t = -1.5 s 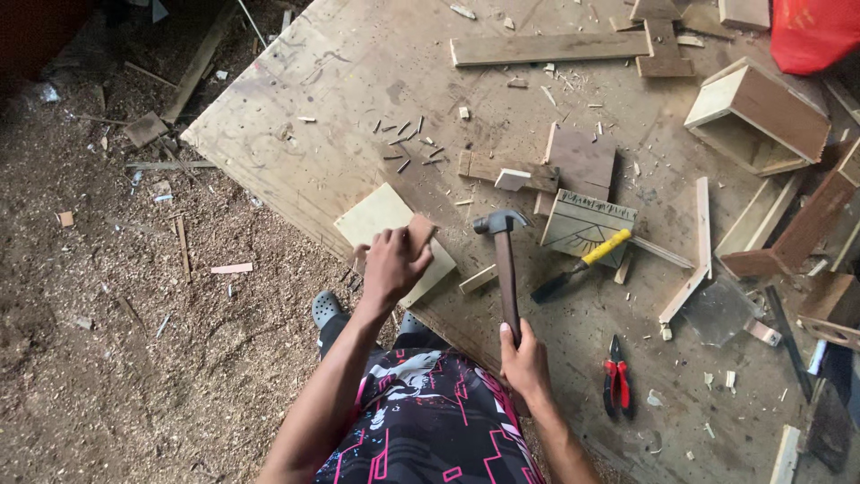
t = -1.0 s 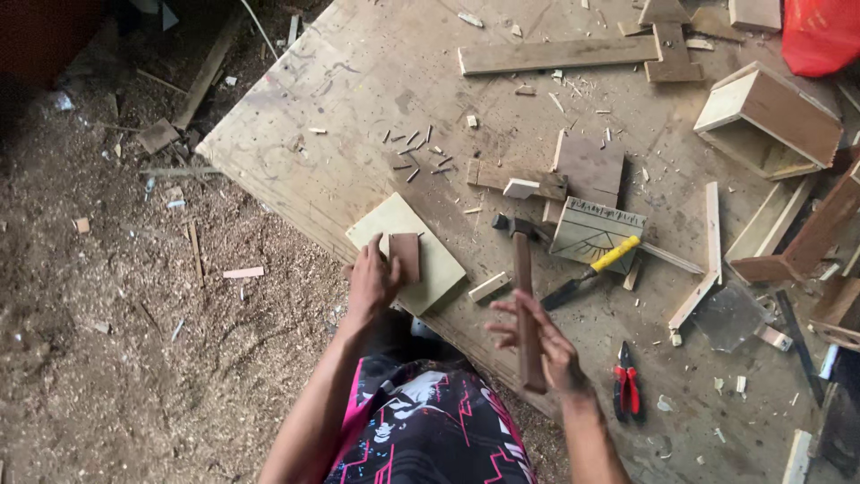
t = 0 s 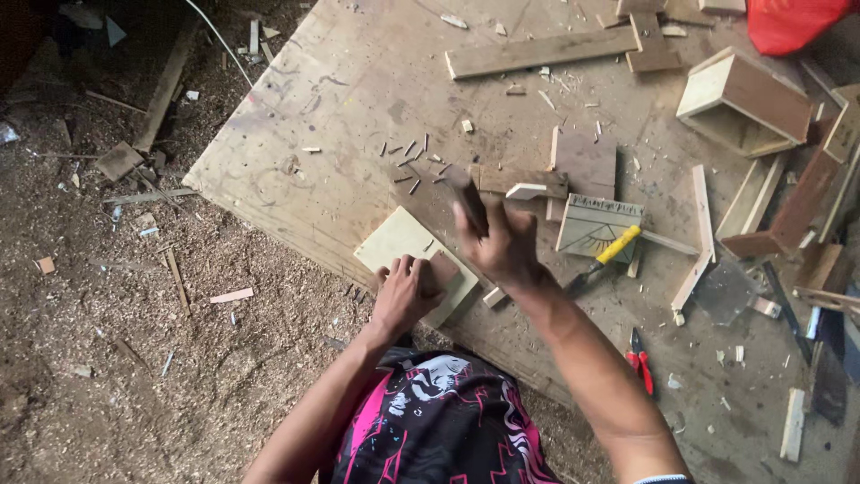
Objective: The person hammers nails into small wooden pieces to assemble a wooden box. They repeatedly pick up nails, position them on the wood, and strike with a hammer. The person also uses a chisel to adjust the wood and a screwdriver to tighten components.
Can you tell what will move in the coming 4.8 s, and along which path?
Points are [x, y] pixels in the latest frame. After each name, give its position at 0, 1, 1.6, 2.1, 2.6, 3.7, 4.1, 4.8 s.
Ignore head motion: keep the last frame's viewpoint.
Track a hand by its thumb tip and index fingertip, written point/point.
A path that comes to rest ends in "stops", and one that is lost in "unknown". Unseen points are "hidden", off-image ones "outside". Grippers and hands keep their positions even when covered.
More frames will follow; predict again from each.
claw hammer with dark wooden handle: [466, 215] [453, 197] [484, 231] [505, 270] [515, 301] [505, 203] [492, 199] [539, 244]
left hand: [442, 299]/[422, 262] [426, 273]/[411, 255] [425, 236]/[404, 207] [421, 237]/[410, 197] [420, 241]/[417, 199] [426, 232]/[419, 204] [424, 236]/[422, 203] [428, 235]/[427, 207]
right hand: [459, 207]/[472, 201] [442, 152]/[457, 149] [472, 199]/[472, 209] [501, 252]/[507, 253] [513, 298]/[526, 298] [509, 171]/[497, 183] [475, 168]/[477, 200] [555, 219]/[548, 246]

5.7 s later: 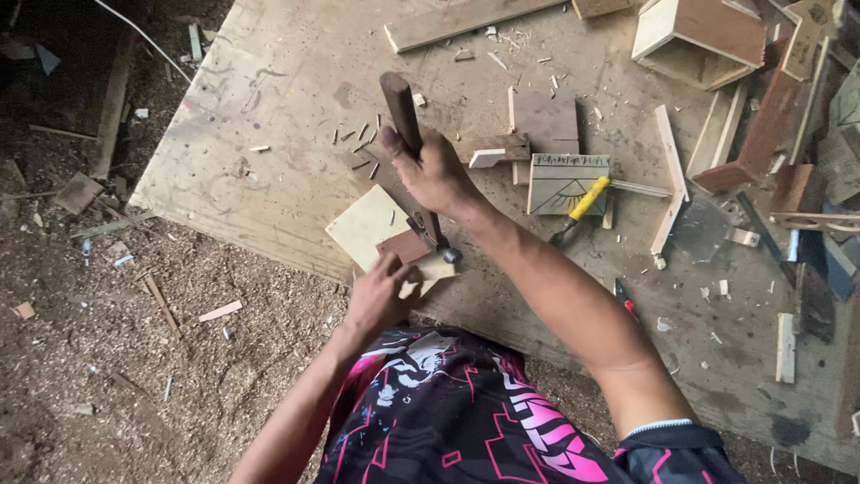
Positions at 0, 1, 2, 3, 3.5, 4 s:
claw hammer with dark wooden handle: [418, 175] [429, 161] [432, 176] [522, 231] [566, 223] [569, 219]
small reddish-brown wooden block: [404, 247] [403, 251] hidden [407, 257] [422, 228] [417, 243]
left hand: [417, 292]/[414, 278] [395, 251]/[396, 247] [390, 200]/[379, 183] [397, 217]/[399, 240] [407, 206]/[434, 217] [412, 199]/[438, 236]
right hand: [393, 138]/[407, 166] [422, 113]/[418, 150] [419, 148]/[419, 172] [598, 198]/[553, 226] [698, 194]/[631, 221] [706, 194]/[640, 221]

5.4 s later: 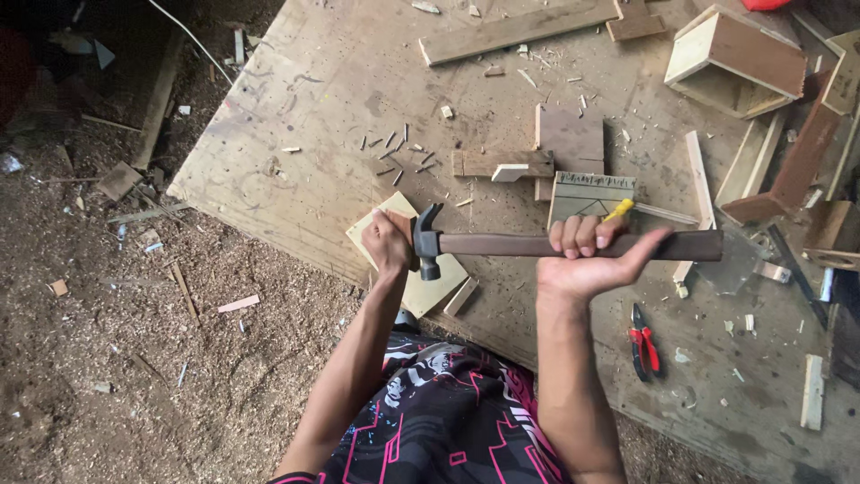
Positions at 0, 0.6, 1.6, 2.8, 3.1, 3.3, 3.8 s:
claw hammer with dark wooden handle: [551, 245] [581, 254] [574, 263] [551, 251] [530, 259] [525, 269] [589, 266]
small reddish-brown wooden block: [402, 230] [420, 251] [406, 201] [402, 249] [399, 243] [398, 253] [426, 292]
left hand: [375, 207]/[392, 233] [407, 212]/[424, 223] [373, 182]/[400, 211] [404, 215]/[420, 226] [427, 224]/[408, 256] [435, 230]/[410, 265] [442, 256]/[449, 274]
right hand: [674, 237]/[607, 247] [742, 248]/[664, 263] [703, 289]/[618, 282] [701, 222]/[628, 241] [670, 215]/[613, 241] [670, 219]/[616, 249] [733, 222]/[648, 262]

